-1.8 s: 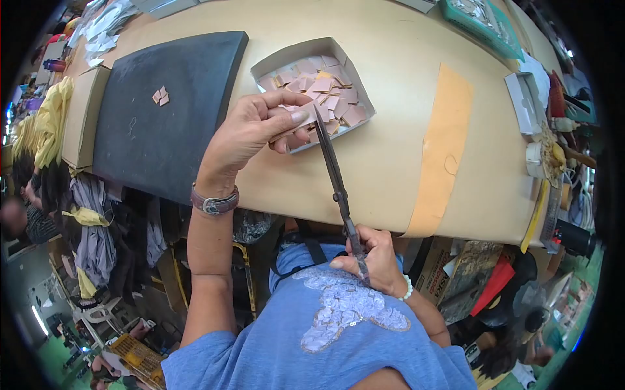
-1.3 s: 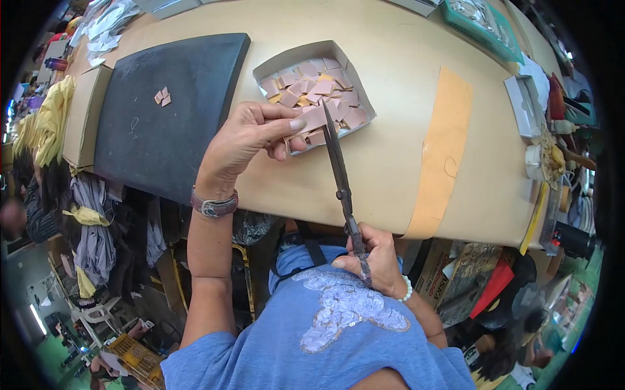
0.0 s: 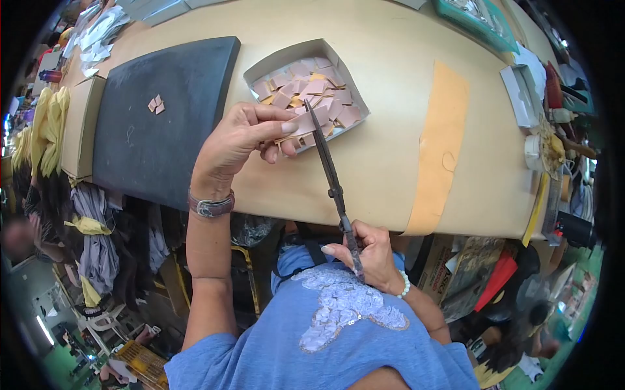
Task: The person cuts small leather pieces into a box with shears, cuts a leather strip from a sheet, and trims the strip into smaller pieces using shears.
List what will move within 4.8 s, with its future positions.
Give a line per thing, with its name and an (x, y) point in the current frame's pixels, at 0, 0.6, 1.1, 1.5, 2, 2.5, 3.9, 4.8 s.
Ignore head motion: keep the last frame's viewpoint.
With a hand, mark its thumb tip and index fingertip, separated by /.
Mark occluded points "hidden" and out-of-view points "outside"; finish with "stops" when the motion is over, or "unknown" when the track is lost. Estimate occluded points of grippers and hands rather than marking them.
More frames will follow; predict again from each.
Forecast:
large dark metal shears: (337, 192) (339, 201) (337, 197) (333, 196) (330, 195) (328, 196) (442, 239) (445, 244)
orange leather sheet: (440, 149) (440, 149) (440, 149) (440, 149) (440, 149) (440, 149) (440, 149) (438, 126)
short pink leather strip: (307, 122) (298, 113) (304, 123) (306, 132) (303, 132) (303, 128) hidden hidden
left hand: (289, 123)/(299, 123) (287, 114)/(295, 106) (291, 121)/(294, 124) (300, 128)/(301, 130) (296, 126)/(297, 128) (293, 122)/(297, 125) (449, 167)/(454, 138) (457, 114)/(460, 109)
right hand: (324, 251)/(352, 251) (325, 265)/(351, 255) (323, 266)/(350, 253) (320, 265)/(349, 251) (318, 261)/(347, 251) (319, 248)/(345, 249) (419, 274)/(422, 284) (418, 275)/(419, 282)

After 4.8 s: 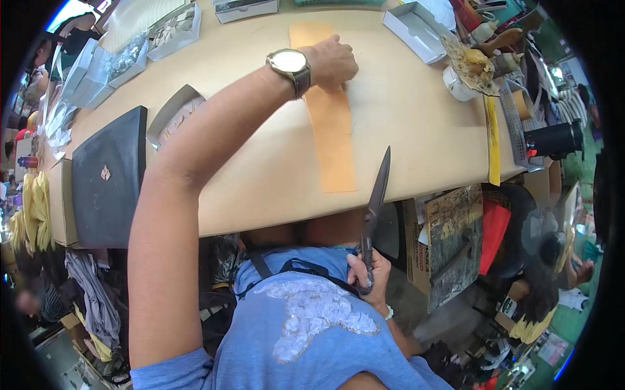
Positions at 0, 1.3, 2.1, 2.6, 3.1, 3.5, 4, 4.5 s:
large dark metal shears: (371, 216) (361, 246) (325, 216) stops
orange leather sheet: (329, 105) (317, 98) (311, 112) (312, 115) stops
left hand: (331, 84)/(334, 77) (320, 152)/(317, 135) (305, 161)/(302, 140) stops
right hand: (348, 257)/(356, 265) (362, 296)/(368, 293) (309, 276)/(329, 266) (308, 277)/(330, 266) (307, 277)/(329, 266) (308, 277)/(328, 267) stops

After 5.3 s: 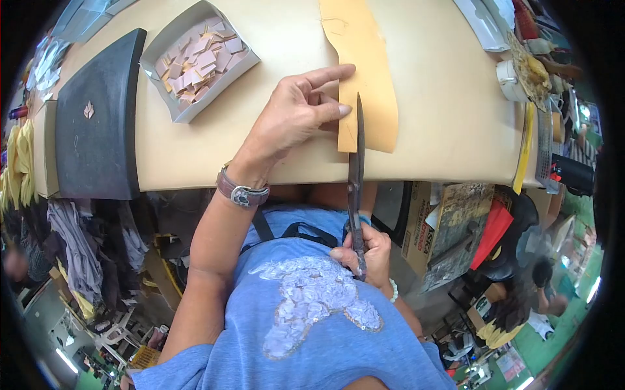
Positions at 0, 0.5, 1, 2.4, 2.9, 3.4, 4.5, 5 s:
large dark metal shears: (354, 187) (355, 177) (354, 178) (352, 185) (355, 171) (352, 166) (353, 158) (351, 160)
orange leather sheet: (369, 68) (372, 74) (374, 77) (377, 87) (381, 87) (380, 93) (381, 93) (375, 96)
left hand: (350, 109)/(349, 74) (349, 125)/(348, 84) (352, 125)/(349, 84) (354, 109)/(346, 70) (353, 97)/(352, 65) (349, 112)/(346, 68) (350, 107)/(342, 59) (350, 108)/(342, 60)
right hand: (326, 253)/(349, 249) (327, 241)/(346, 240) (327, 237)/(347, 242) (328, 231)/(345, 238) (328, 236)/(348, 236) (327, 229)/(345, 232) (327, 227)/(346, 225) (327, 220)/(347, 228)

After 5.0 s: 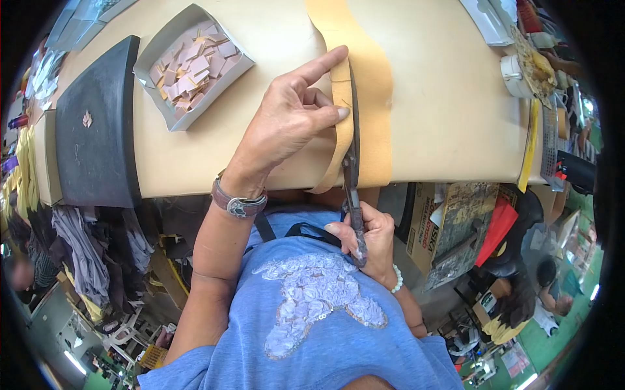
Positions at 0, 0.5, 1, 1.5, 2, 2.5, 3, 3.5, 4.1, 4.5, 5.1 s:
large dark metal shears: (351, 164) (347, 164) (348, 155) (349, 153) (348, 156) (352, 150) (350, 149) (349, 151) (353, 142) (355, 143) (357, 116)
orange leather sheet: (374, 97) (367, 93) (370, 101) (374, 104) (369, 107) (378, 109) (377, 110) (370, 114) (371, 116) (367, 121) (363, 101)
left hand: (347, 112)/(338, 61) (337, 74)/(330, 38) (340, 96)/(330, 49) (343, 109)/(333, 58) (345, 77)/(329, 31) (349, 98)/(338, 48) (347, 105)/(337, 51) (348, 85)/(331, 38) (349, 90)/(340, 47) (350, 96)/(342, 48) (355, 72)/(342, 19)
right hand: (327, 225)/(348, 233) (322, 234)/(345, 235) (319, 232)/(344, 226) (322, 223)/(345, 225) (320, 220)/(344, 227) (325, 222)/(344, 217) (320, 220)/(342, 218) (320, 214)/(342, 221) (321, 217)/(345, 217) (321, 215)/(347, 217) (319, 200)/(352, 204)

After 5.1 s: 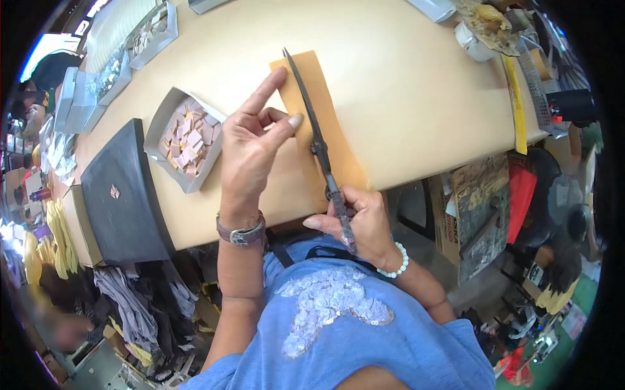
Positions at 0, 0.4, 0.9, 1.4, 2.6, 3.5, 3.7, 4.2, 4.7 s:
large dark metal shears: (319, 147) (275, 64) (374, 63) (372, 73) stops
orange leather sheet: (332, 129) (313, 103) stops
long pink and orange leather strip: hidden (280, 121) (272, 137) (285, 141) (234, 204) (232, 205) (231, 204) (224, 207) (229, 223)
left hand: (298, 116)/(279, 74) (249, 34)/(237, 18) (259, 91)/(253, 72) (263, 166)/(274, 150) (225, 213)/(220, 179) (225, 210)/(218, 177) (224, 210)/(218, 176) (191, 217)/(175, 186) (186, 238)/(171, 203)
right hand: (306, 223)/(340, 220) (260, 119)/(290, 131) (376, 110)/(393, 104) (390, 50)/(387, 59) (236, 199)/(236, 193) (233, 199)/(232, 183) (233, 200)/(232, 184) (278, 208)/(278, 195) (316, 203)/(316, 192)

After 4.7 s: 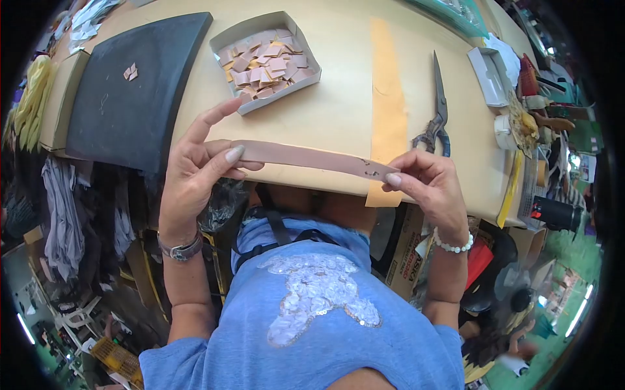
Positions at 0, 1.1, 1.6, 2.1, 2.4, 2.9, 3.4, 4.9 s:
large dark metal shears: (439, 117) (440, 117) (400, 170) (354, 185) (345, 167) (310, 121) (296, 124) (290, 117)
long pink and orange leather strip: (303, 157) (354, 138) (313, 94) (307, 82) (308, 82) (245, 37) (251, 42) (257, 48)
left hand: (239, 148)/(236, 103) (357, 140)/(359, 155) (310, 87)/(325, 97) (298, 76)/(316, 83) (299, 76)/(314, 85) (241, 32)/(255, 39) (246, 39)/(252, 48) (250, 45)/(259, 52)
right hand: (391, 179)/(391, 171) (430, 151)/(441, 145) (377, 226)/(387, 213) (395, 253)/(371, 242) (393, 245)/(363, 230) (298, 192)/(317, 192) (285, 199)/(315, 193) (272, 192)/(311, 186)

